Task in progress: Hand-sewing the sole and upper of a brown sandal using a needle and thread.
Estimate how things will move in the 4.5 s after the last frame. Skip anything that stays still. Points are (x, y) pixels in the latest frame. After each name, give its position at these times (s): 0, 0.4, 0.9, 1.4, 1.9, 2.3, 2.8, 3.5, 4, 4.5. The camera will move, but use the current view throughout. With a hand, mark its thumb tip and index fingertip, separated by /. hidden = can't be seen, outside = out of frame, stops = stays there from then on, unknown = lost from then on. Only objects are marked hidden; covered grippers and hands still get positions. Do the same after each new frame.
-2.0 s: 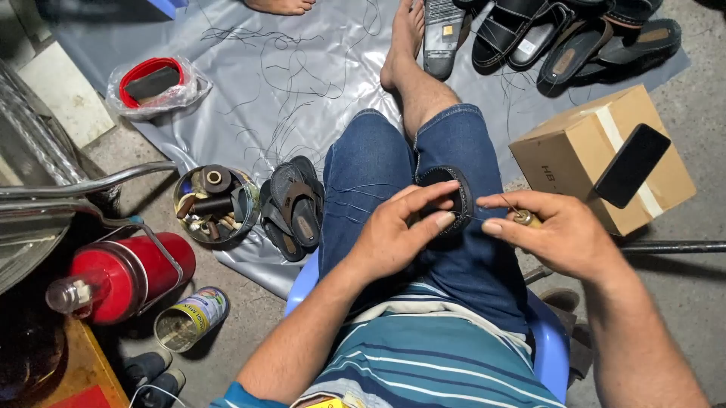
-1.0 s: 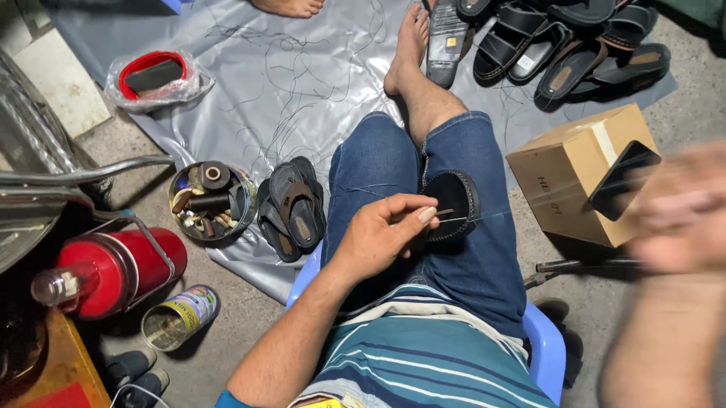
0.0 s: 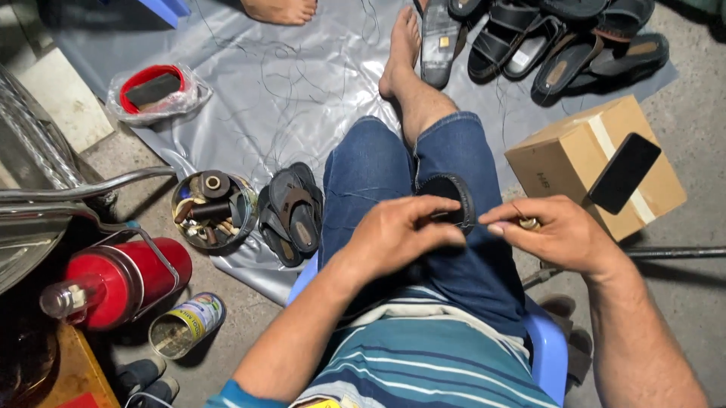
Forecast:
brown sandal with black sole: (446, 197) (440, 194) (428, 213) (437, 199) (435, 199) (435, 199) (441, 217) (438, 211) stops
brass-handled sewing awl: (528, 222) (531, 230) (488, 215) (468, 217) (472, 213) (467, 215) (472, 236) (460, 233) (534, 258) (525, 231)
sewing thread: (474, 226) (478, 240) (386, 213) (366, 206) (357, 208) (362, 208) (359, 204) (362, 203) (475, 231) (474, 230)
small white thread bobbin: hidden hidden hidden hidden hidden hidden (389, 216) (426, 227) (451, 235) hidden
left hand: (457, 242)/(454, 209) (465, 249)/(461, 204) (284, 200)/(276, 216) (451, 231)/(447, 221) (458, 228)/(457, 220) (454, 231)/(455, 221) (427, 261)/(429, 254) (439, 243)/(436, 221) (446, 233)/(459, 214) (457, 250)/(466, 217)
right hand: (502, 234)/(486, 223) (500, 246)/(500, 250) (522, 242)/(487, 215) (511, 236)/(471, 215) (506, 228)/(476, 211) (492, 228)/(473, 210) (496, 264)/(480, 235) (487, 257)/(470, 234) (507, 284)/(499, 227) (499, 233)/(494, 233)

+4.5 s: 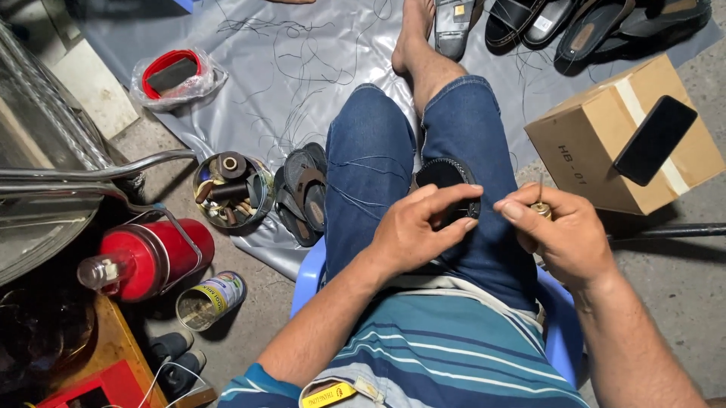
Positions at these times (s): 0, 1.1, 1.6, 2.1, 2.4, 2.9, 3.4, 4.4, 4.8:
brown sandal with black sole: (447, 184) (436, 183) (435, 188) (445, 185) (447, 189) (438, 197) (442, 186) (438, 188) (442, 193)
brass-handled sewing awl: (540, 209) (493, 201) (515, 215) (525, 203) (536, 210) (485, 201) (475, 205) stops
sewing thread: (485, 209) (438, 203) (462, 205) (477, 213) (481, 213) (376, 200) (370, 186) (365, 187) (359, 183)
left hand: (467, 229)/(476, 194) (421, 207)/(431, 185) (420, 230)/(431, 223) (455, 220)/(456, 203) (448, 227)/(455, 203) (251, 190)/(218, 168) (455, 221)/(451, 210) (459, 221)/(458, 211) (419, 239)/(421, 236)
right hand: (512, 211)/(507, 212) (465, 209)/(459, 204) (493, 219)/(487, 177) (500, 216)/(489, 210) (511, 225)/(505, 223) (525, 221)/(489, 202) (514, 217)/(484, 204) (505, 215)/(477, 200) (502, 221)/(477, 203)

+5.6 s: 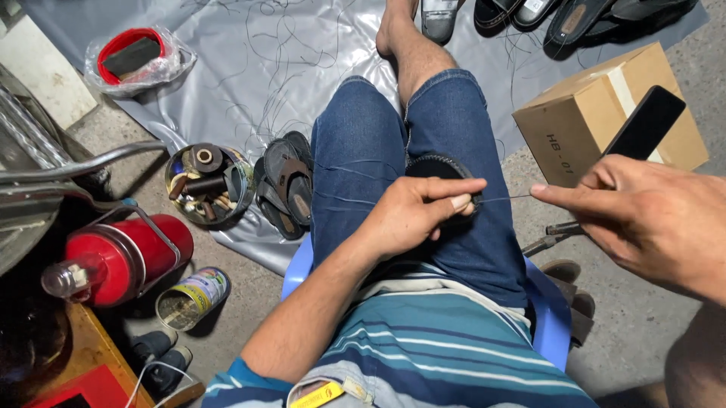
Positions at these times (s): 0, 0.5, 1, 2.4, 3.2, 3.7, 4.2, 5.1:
brown sandal with black sole: (440, 176) (436, 177) (439, 182) (435, 191) (435, 197) (441, 190) (432, 191) (411, 150)
brass-handled sewing awl: (531, 196) (562, 175) (583, 191) (503, 216) (509, 210) (519, 203) (499, 204) (495, 171)
sewing thread: (495, 199) (488, 202) (488, 208) (439, 219) (439, 212) (468, 209) (458, 205) (447, 185)
small white thread bobbin: (466, 209) (441, 204) (415, 199) (400, 233) (359, 203) hidden hidden hidden
left hand: (463, 203)/(480, 186) (446, 228)/(463, 194) (461, 230)/(466, 195) (425, 241)/(431, 200) (406, 237)/(418, 232) (446, 219)/(446, 195) (451, 234)/(437, 176) (441, 215)/(433, 167)
right hand: (596, 221)/(540, 197) (525, 181)/(515, 160) (545, 192)/(539, 179) (477, 219)/(461, 223) (483, 216)/(475, 201) (482, 211)/(479, 205) (469, 210)/(469, 211) (466, 184)/(477, 186)

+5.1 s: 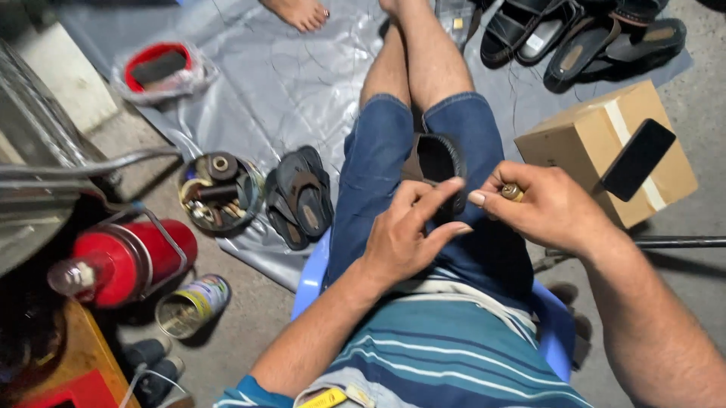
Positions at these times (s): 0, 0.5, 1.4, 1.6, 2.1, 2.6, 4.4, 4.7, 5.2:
brown sandal with black sole: (434, 168) (432, 160) (436, 157) (432, 157) (438, 160) (447, 157) (443, 163) (443, 163) (450, 161)
brass-handled sewing awl: (512, 192) (475, 186) (467, 193) (466, 192) (471, 193) (477, 197) (615, 176) (517, 200) (528, 211)
sewing thread: (466, 202) (388, 187) (374, 186) (365, 186) (368, 183) (379, 168) (482, 198) (480, 198) (473, 200)
left hand: (460, 228)/(456, 183) (271, 178)/(240, 151) (455, 202)/(448, 194) (455, 202)/(452, 196) (459, 204)/(459, 198) (447, 199)/(466, 185) (433, 213)/(442, 200) (440, 257)/(453, 256) (455, 201)/(464, 183)
right hand: (483, 202)/(494, 205) (517, 212)/(477, 182) (504, 209)/(473, 190) (495, 216)/(475, 186) (492, 206)/(482, 190) (493, 216)/(482, 198) (607, 167)/(622, 125) (492, 206)/(487, 202) (500, 217)/(495, 217)

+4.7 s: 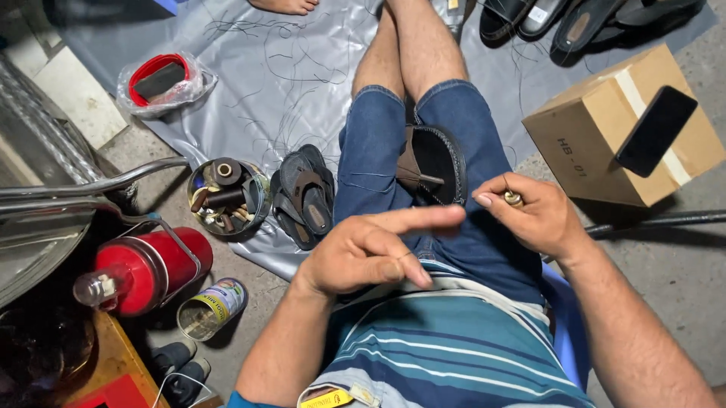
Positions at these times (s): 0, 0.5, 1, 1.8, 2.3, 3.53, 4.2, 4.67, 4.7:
brass-handled sewing awl: (512, 197) (522, 208) (487, 194) (468, 199) (469, 198) (531, 194) (506, 216) hidden hidden
sewing thread: (467, 202) (464, 202) (385, 197) (367, 192) (361, 191) (498, 198) (441, 211) (469, 204) (469, 203)
small white thread bobbin: hidden hidden hidden hidden hidden (454, 200) (408, 221) hidden hidden
left hand: (422, 272)/(436, 270) (444, 205)/(452, 185) (274, 182)/(251, 159) (454, 209)/(450, 200) (457, 208)/(457, 198) (454, 200)/(470, 182) (434, 228)/(438, 171) (421, 211)/(434, 196) (420, 213)/(433, 198)
right hand: (486, 205)/(480, 201) (494, 217)/(490, 216) (523, 222)/(492, 193) (512, 217)/(472, 194) (499, 212)/(479, 187) (566, 227)/(525, 198) (484, 221)/(465, 205) outside/(696, 154) (662, 145)/(641, 147)

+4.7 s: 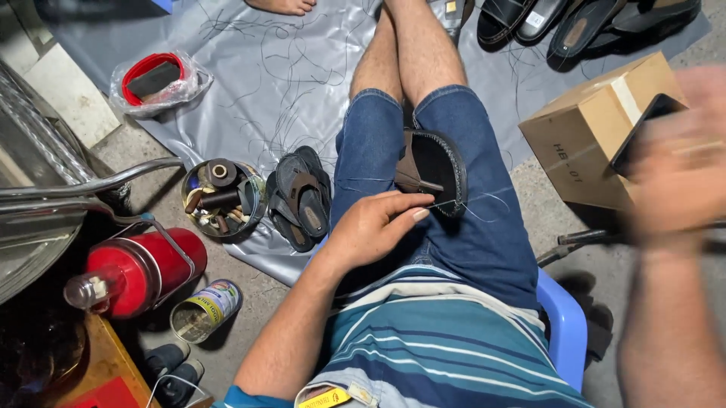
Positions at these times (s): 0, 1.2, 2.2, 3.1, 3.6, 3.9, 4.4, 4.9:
brass-handled sewing awl: hidden (494, 204) (474, 207) (463, 215) (533, 208) (524, 231) (488, 235) (494, 228)
sewing thread: (470, 205) (394, 195) (364, 192) (364, 196) (497, 208) (471, 229) (441, 219) (445, 217)
small white thread bobbin: hidden hidden hidden hidden hidden (416, 222) (414, 243) hidden
left hand: (420, 215)/(433, 200) (319, 172)/(320, 173) (462, 217)/(461, 210) (445, 223)/(451, 210) (455, 213)/(468, 188) (440, 224)/(445, 184) (435, 249)/(434, 199) (423, 235)/(423, 201)
right hand: (660, 147)/(639, 149) (527, 228)/(496, 203) (503, 216)/(478, 200) (486, 231)/(474, 213) (567, 248)/(522, 205) (496, 244)/(488, 218) (466, 233)/(453, 226) (449, 228)/(437, 220)

